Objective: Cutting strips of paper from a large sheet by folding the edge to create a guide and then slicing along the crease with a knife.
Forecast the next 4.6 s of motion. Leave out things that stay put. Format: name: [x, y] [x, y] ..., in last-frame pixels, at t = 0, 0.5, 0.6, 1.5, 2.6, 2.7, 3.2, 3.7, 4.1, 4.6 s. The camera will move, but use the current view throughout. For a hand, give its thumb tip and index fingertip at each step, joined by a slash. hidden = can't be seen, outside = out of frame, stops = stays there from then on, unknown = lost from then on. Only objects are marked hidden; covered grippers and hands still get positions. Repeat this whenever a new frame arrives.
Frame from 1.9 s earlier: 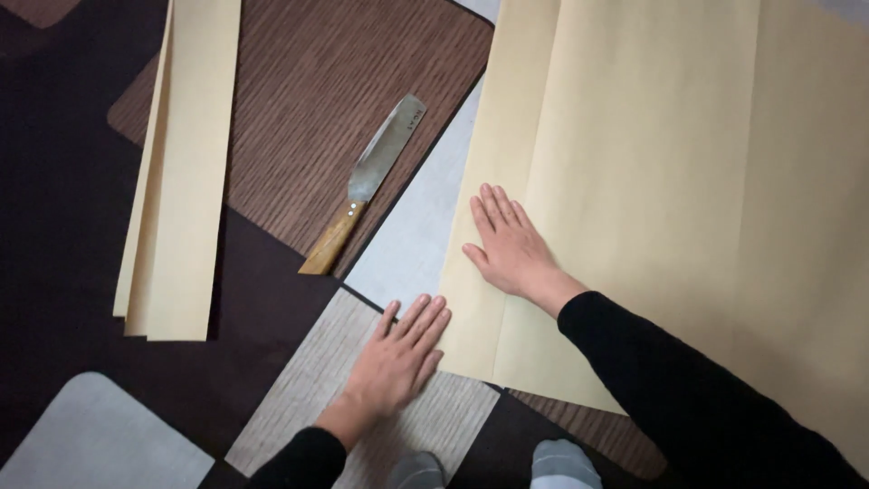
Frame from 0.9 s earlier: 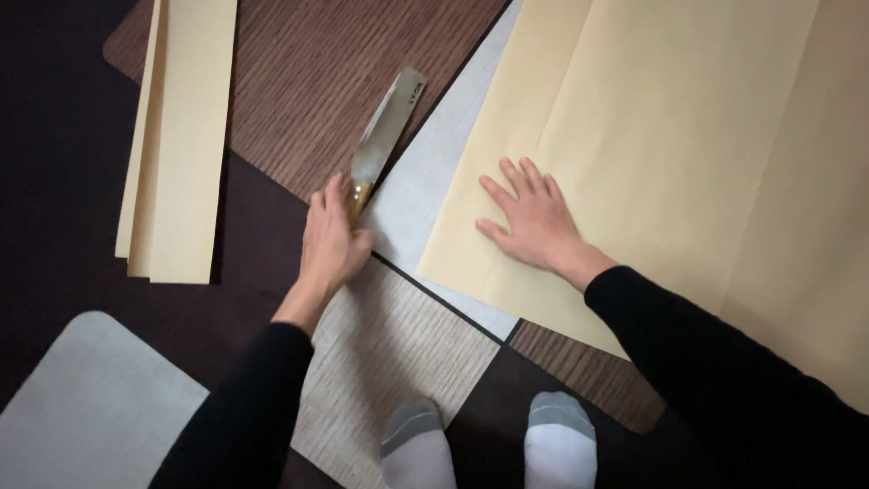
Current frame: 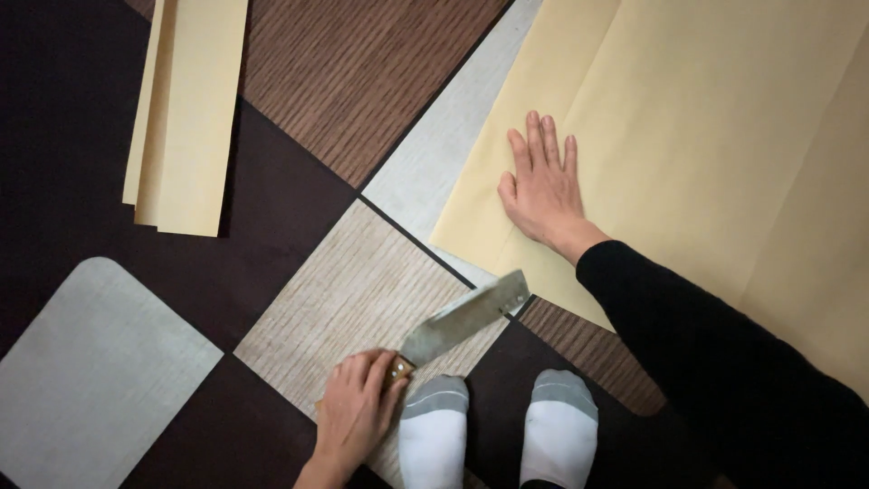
wooden-handled knife: [432, 342] [428, 342] [427, 334] [416, 313] [411, 320] [410, 321] [412, 320] [411, 323] [418, 308] [424, 287]
left hand: [405, 381]/[390, 350] [410, 385]/[392, 357] [411, 380]/[393, 353] [409, 354]/[387, 328] [402, 362]/[380, 338] [403, 363]/[381, 338] [406, 362]/[383, 336] [403, 367]/[382, 341] [410, 347]/[391, 321] [419, 318]/[401, 293]
right hand: [507, 179]/[518, 131] [499, 178]/[514, 130] [497, 181]/[515, 131] [497, 189]/[519, 135] [500, 191]/[521, 138] [500, 191]/[521, 139] [500, 192]/[523, 140] [501, 200]/[523, 148] [502, 202]/[524, 148] [503, 202]/[529, 146]

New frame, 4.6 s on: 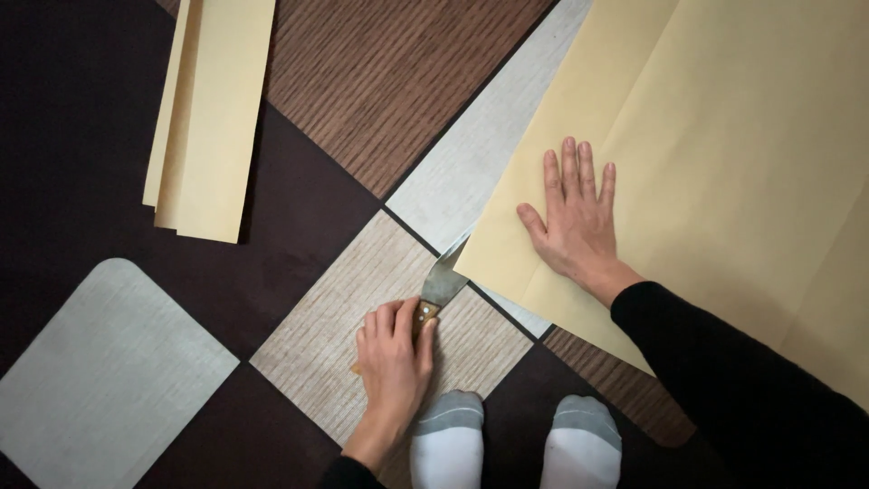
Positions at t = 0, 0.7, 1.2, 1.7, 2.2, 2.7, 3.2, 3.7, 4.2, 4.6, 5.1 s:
wooden-handled knife: [439, 289] [440, 272] [453, 241] [465, 215] [463, 210] [463, 210] [456, 220] [464, 204] [476, 172] [489, 139] [495, 135]
left hand: [434, 322]/[416, 295] [437, 307]/[418, 282] [446, 274]/[431, 248] [460, 247]/[447, 225] [501, 266]/[508, 230] [510, 259]/[511, 226] [450, 245]/[431, 219] [459, 227]/[440, 203] [471, 196]/[453, 172] [485, 163]/[467, 142] [492, 158]/[475, 137]
right hand: [524, 208]/[554, 152] [526, 207]/[562, 149] [528, 207]/[567, 149] [527, 206]/[564, 152] [544, 174]/[567, 141] [576, 55]/[609, 2] [579, 54]/outside [586, 46]/outside [591, 46]/outside [591, 41]/outside [589, 41]/outside

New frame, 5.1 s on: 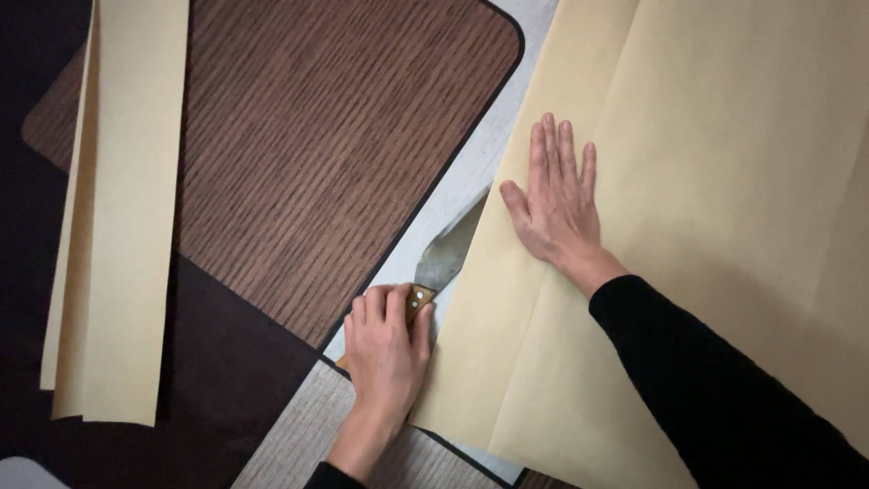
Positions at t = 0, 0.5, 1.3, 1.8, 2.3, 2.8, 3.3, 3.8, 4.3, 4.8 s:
wooden-handled knife: [434, 268] [443, 235] [464, 168] [482, 129] [491, 91] [502, 55] [518, 7] outside outside outside
left hand: [431, 306]/[411, 288] [440, 271]/[419, 251] [460, 203]/[439, 184] [473, 166]/[451, 147] [485, 130]/[462, 113] [493, 100]/[471, 82] [501, 47]/[482, 34] [511, 19]/[492, 4] outside outside
right hand: [507, 184]/[537, 129] [505, 181]/[540, 122] [505, 173]/[541, 115] [507, 168]/[545, 109] [502, 168]/[540, 105] [501, 165]/[538, 101] [503, 156]/[542, 87] [503, 153]/[540, 90] [497, 155]/[535, 88] [491, 161]/[533, 91]

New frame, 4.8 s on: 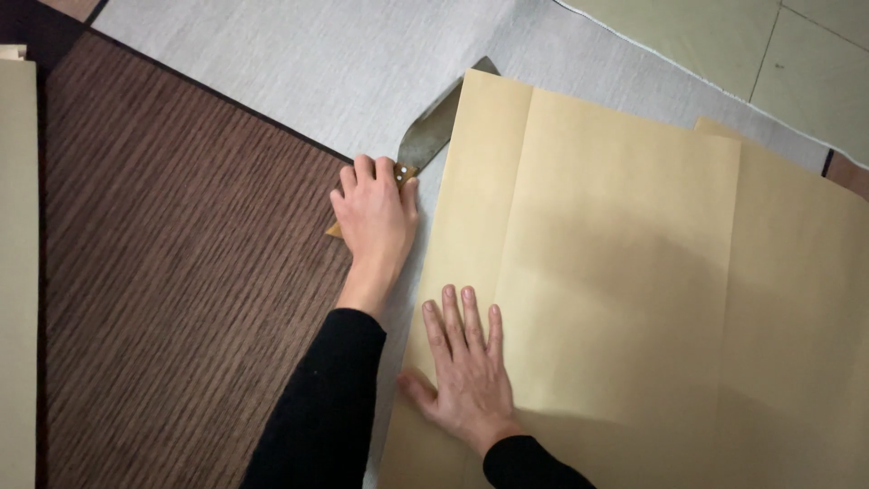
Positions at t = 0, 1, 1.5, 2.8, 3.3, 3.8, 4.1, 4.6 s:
wooden-handled knife: [420, 147] [288, 397] [287, 452] stops
tan paper strip: [462, 272] [462, 272] [462, 272] [343, 477] outside outside outside outside
left hand: [410, 183]/[390, 174] [297, 435]/[263, 422] outside outside outside outside outside outside
right hand: [400, 374]/[432, 302] [416, 385]/[434, 343] [437, 412]/[448, 378] [394, 419]/[410, 343] outside/[104, 419] outside outside outside

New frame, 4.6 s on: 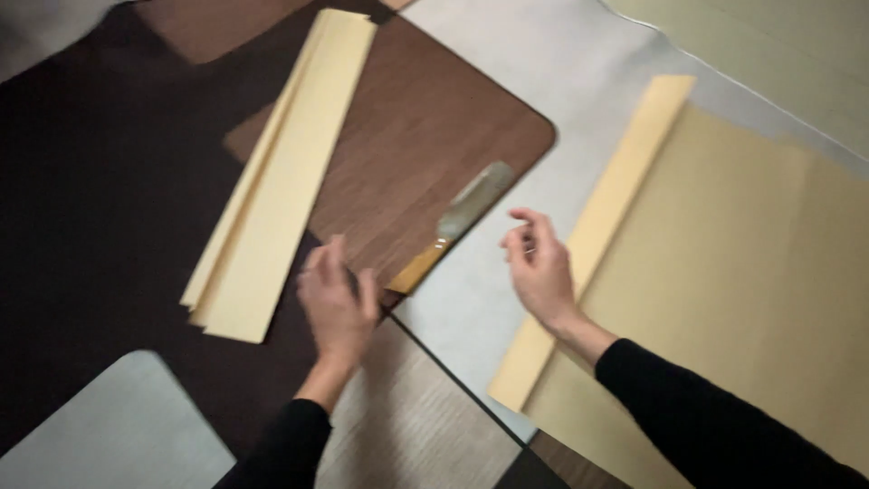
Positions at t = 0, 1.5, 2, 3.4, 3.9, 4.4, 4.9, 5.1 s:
large tan paper sheet: [679, 278] [659, 287] [636, 278] [638, 299] [640, 303] [642, 304] [642, 296] [642, 290]
left hand: [370, 278]/[343, 241] [514, 360]/[527, 322] [515, 358]/[529, 315] [516, 378]/[533, 330] [516, 378]/[533, 330] [517, 378]/[534, 330] [516, 380]/[532, 332] [515, 382]/[526, 337]
right hand: [514, 238]/[513, 214] [571, 321]/[584, 305] [553, 318]/[551, 322] [566, 341]/[576, 347] [568, 342]/[576, 346] [570, 341]/[577, 346] [570, 345]/[578, 350] [568, 347]/[577, 353]

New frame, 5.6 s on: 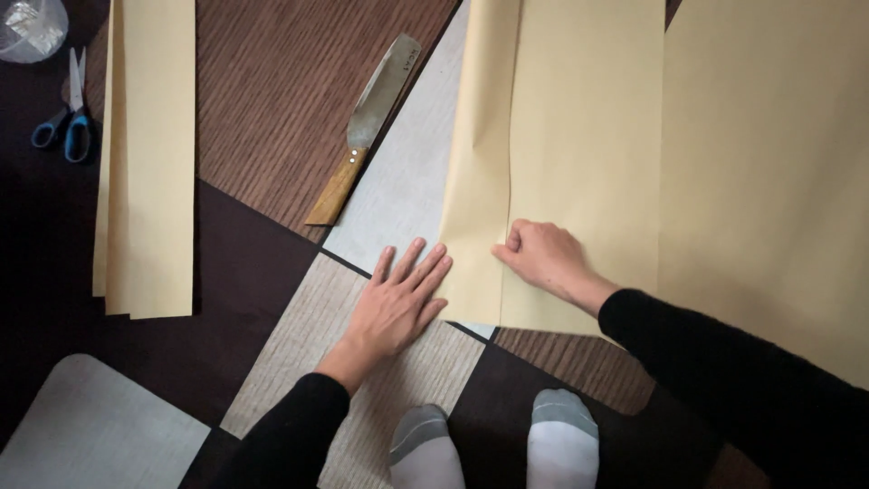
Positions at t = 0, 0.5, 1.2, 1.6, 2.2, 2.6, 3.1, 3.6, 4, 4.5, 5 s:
large tan paper sheet: [563, 160] [583, 170] stops
left hand: [447, 302]/[450, 257] [439, 314]/[448, 268] [437, 315]/[445, 269] [437, 313]/[446, 267] [446, 274]/[450, 233] [426, 346]/[448, 306] [420, 342]/[434, 316] [441, 284]/[445, 239] stops
right hand: [499, 253]/[516, 259] [447, 293]/[441, 260] [453, 243]/[440, 217] [452, 269]/[436, 243] [457, 239]/[441, 209] [457, 238]/[439, 208] [456, 243]/[439, 211] [453, 237]/[434, 211] [461, 186]/[446, 158] [448, 241]/[438, 207] [455, 170]/[448, 136]

